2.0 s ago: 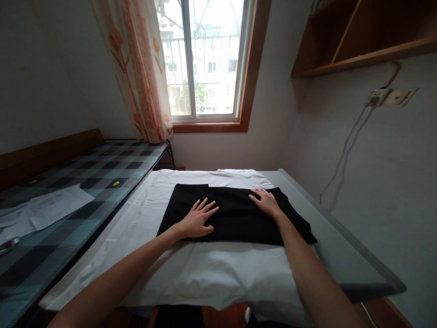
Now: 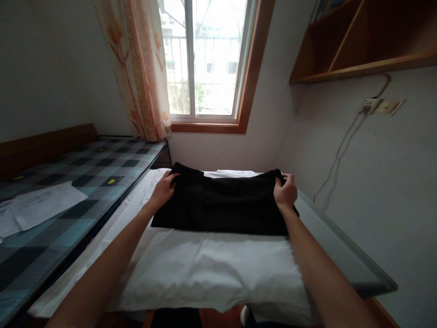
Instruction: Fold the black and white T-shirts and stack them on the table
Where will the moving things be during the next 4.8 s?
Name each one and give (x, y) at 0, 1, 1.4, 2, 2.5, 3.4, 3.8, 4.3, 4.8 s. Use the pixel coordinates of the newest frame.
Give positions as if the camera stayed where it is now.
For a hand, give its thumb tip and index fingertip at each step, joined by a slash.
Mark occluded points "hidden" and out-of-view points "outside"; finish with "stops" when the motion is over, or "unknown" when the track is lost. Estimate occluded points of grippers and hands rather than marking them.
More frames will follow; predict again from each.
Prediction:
black T-shirt: (224, 204) (217, 198) (217, 197) (217, 197) (217, 197) (215, 197) (219, 196) (218, 197) (215, 197)
left hand: (174, 182)/(181, 174) (197, 200)/(198, 187) (197, 207)/(200, 194) (201, 197)/(201, 192) (196, 199)/(198, 196) (196, 208)/(198, 197) (193, 211)/(194, 209) (194, 190)/(191, 183) (199, 197)/(197, 186)
right hand: (278, 177)/(282, 174) (227, 190)/(230, 185) (228, 191)/(229, 185) (228, 192)/(230, 185) (228, 192)/(230, 186) (214, 190)/(209, 187) (199, 192)/(195, 191) (208, 191)/(204, 189) (223, 193)/(225, 187)

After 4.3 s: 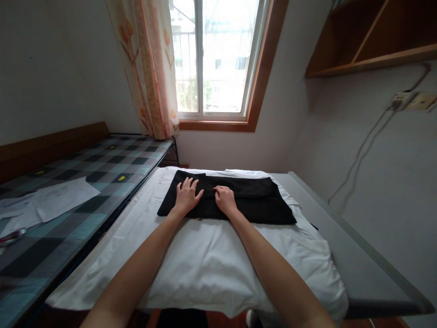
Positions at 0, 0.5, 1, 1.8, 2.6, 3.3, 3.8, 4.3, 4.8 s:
black T-shirt: (227, 198) (223, 197) (226, 198) (227, 197) (208, 193) (205, 194) stops
left hand: (202, 190)/(199, 183) (207, 198)/(205, 186) (207, 197)/(204, 186) (218, 206)/(220, 195) (221, 214)/(229, 207) (219, 204)/(221, 200) (221, 207)/(219, 204) (178, 187)/(171, 189) unknown
right hand: (216, 191)/(212, 190) (231, 194)/(234, 187) (278, 193)/(284, 200) (267, 186)/(269, 186) (228, 177)/(227, 172) (217, 178)/(217, 173) (222, 194)/(223, 185) (219, 201)/(218, 190) (228, 195)/(226, 189)

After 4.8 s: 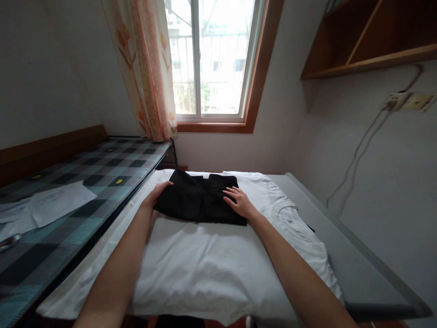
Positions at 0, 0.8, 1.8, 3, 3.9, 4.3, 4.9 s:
black T-shirt: (201, 199) (226, 198) (222, 196) (222, 199) (212, 201) (212, 202) (241, 197)
right hand: (224, 198)/(223, 192) (234, 188)/(234, 188) (226, 198)/(227, 187) (228, 196)/(228, 187) (220, 198)/(223, 188) (223, 203)/(232, 210) (263, 186)/(265, 188)

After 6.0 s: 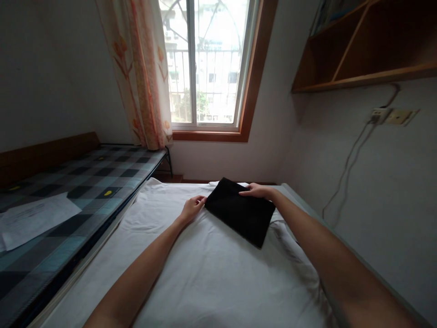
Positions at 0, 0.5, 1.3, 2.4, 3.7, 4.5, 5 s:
black T-shirt: (240, 210) (293, 185) (292, 198) stops
white T-shirt: (205, 251) (205, 251) (205, 251) (210, 241) stops
left hand: (206, 199)/(207, 201) (206, 203)/(207, 203) (208, 212)/(210, 208) (192, 204)/(188, 195) (186, 204)/(186, 196) stops
right hand: (239, 194)/(243, 193) (280, 184)/(281, 181) (238, 219)/(239, 208) (235, 200)/(236, 193) (240, 206)/(240, 199) stops

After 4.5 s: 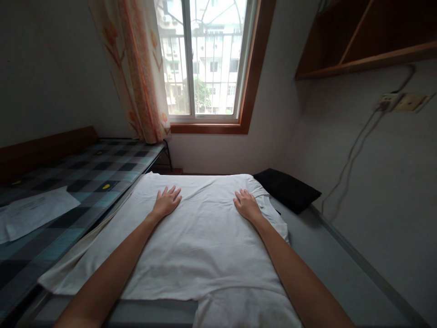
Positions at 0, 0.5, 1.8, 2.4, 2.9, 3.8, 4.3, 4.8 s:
white T-shirt: (196, 233) (196, 234) (197, 234) (198, 221) (201, 222) (202, 213) (202, 205) (203, 204)
left hand: (181, 197)/(181, 189) (180, 197)/(181, 190) (164, 217)/(161, 204) (168, 200)/(165, 191) (171, 212)/(171, 201) (185, 219)/(189, 204) (186, 206)/(189, 195) (192, 210)/(196, 199)
right hand: (235, 199)/(235, 192) (235, 199)/(237, 192) (232, 210)/(235, 198) (227, 198)/(230, 187) (229, 209)/(232, 197) (232, 210)/(233, 200) (231, 200)/(231, 192) (232, 203)/(234, 194)

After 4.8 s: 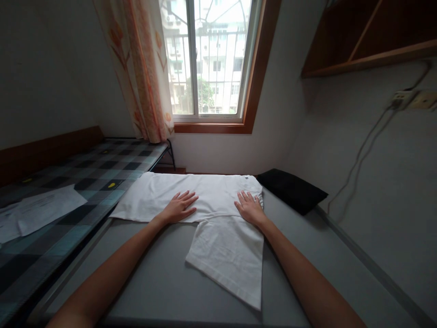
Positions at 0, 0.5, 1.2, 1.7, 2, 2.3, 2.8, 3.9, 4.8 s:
white T-shirt: (206, 203) (206, 201) (205, 201) (197, 197) (195, 196) stops
left hand: (196, 210)/(199, 198) (196, 209)/(200, 201) (196, 231)/(209, 227) (211, 190)/(210, 196) (208, 195)/(206, 183) (206, 198)/(212, 197) (202, 194)/(206, 189) (205, 197)/(205, 186) (206, 205)/(204, 202)
right hand: (236, 203)/(238, 194) (238, 202)/(237, 195) (243, 203)/(240, 197) (244, 198)/(239, 197) (250, 192)/(243, 195) (243, 201)/(238, 195) (234, 183)/(229, 180) (233, 186)/(228, 183) (249, 198)/(247, 195)

